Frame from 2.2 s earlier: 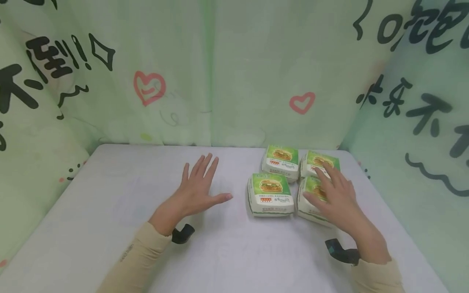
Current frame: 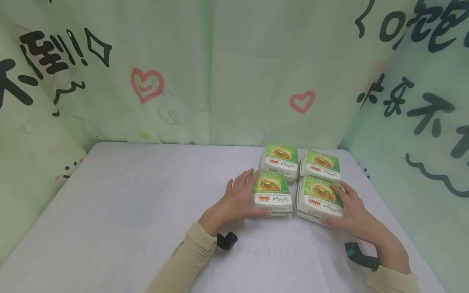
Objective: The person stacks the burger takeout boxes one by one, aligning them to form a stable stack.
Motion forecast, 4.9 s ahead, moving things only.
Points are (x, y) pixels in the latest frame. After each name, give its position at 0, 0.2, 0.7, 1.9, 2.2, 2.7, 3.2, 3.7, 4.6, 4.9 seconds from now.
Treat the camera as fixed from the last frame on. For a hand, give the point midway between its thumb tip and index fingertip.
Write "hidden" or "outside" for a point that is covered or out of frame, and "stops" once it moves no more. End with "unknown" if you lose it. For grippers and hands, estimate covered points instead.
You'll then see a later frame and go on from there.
green and white burger box: (270, 194) (271, 193) (268, 196) (242, 198) (242, 200) stops
green and white burger box: (320, 200) (319, 200) (319, 200) (318, 201) (318, 201) (316, 202) (312, 198) (306, 189) (280, 182) (275, 183)
left hand: (269, 190) (267, 189) (264, 189) (241, 192) stops
right hand: (329, 199) (329, 199) (330, 199) (330, 199) (330, 199) (327, 198) (324, 195) (320, 186) (293, 180) (288, 181)

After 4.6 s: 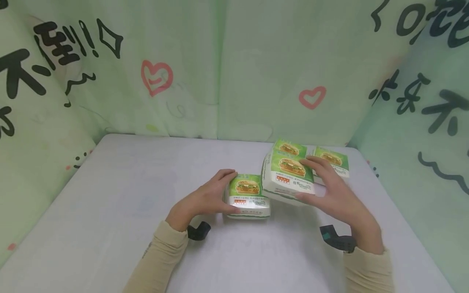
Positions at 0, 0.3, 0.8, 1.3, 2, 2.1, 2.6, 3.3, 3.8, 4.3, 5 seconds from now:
green and white burger box: (248, 197) (247, 197) (248, 200) (248, 205) (250, 210) stops
green and white burger box: (289, 178) (283, 179) (275, 178) (264, 181) (255, 184) stops
left hand: (245, 190) (246, 190) (246, 190) (245, 190) (245, 191) (245, 191) (245, 190) (245, 190) (245, 190) (237, 183) (242, 180)
right hand: (301, 177) (297, 178) (290, 179) (279, 182) (269, 184) (269, 183) (269, 183) (269, 184) (271, 183) (271, 184) (280, 179)

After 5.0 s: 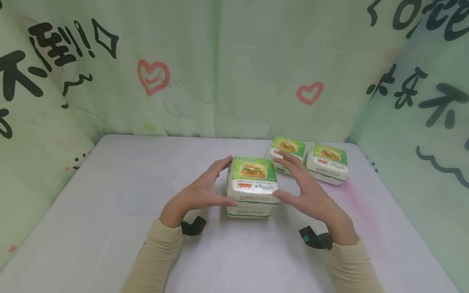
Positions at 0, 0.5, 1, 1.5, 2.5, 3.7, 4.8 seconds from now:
right hand: (278, 176) (297, 172) (312, 168) (323, 164) (333, 160) stops

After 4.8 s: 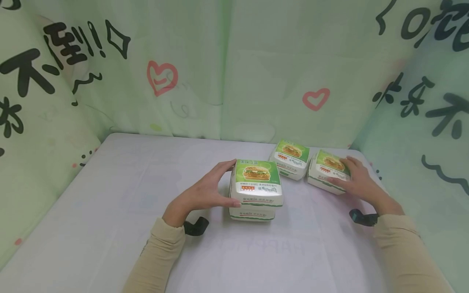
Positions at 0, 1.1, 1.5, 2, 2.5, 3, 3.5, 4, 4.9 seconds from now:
green and white burger box: (329, 172) (331, 172) (332, 170) (330, 164) (323, 158) (312, 154) (302, 155) (284, 158) (268, 161)
right hand: (338, 167) (342, 168) (342, 166) (342, 160) (335, 155) (325, 154) (316, 154) (300, 155) (283, 158)

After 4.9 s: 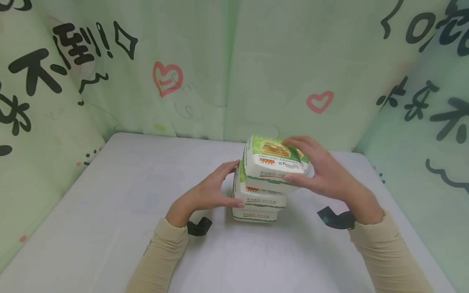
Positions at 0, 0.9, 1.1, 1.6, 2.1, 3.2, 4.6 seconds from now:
left hand: (249, 181) (250, 183) (250, 183) (249, 180) (243, 172) (253, 157) (257, 159)
right hand: (288, 160) (282, 165) (282, 165) (285, 164) (300, 152) (306, 151) (301, 160)

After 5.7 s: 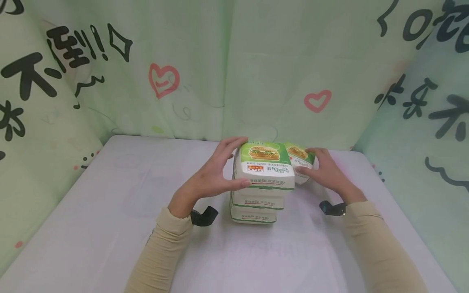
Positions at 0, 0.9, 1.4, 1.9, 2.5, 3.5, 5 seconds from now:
green and white burger box: (299, 163) (307, 151) (310, 146) (314, 140) (315, 134) (309, 127) (278, 139)
right hand: (305, 159) (319, 148) (324, 144) (329, 138) (330, 132) (324, 124) (295, 136)

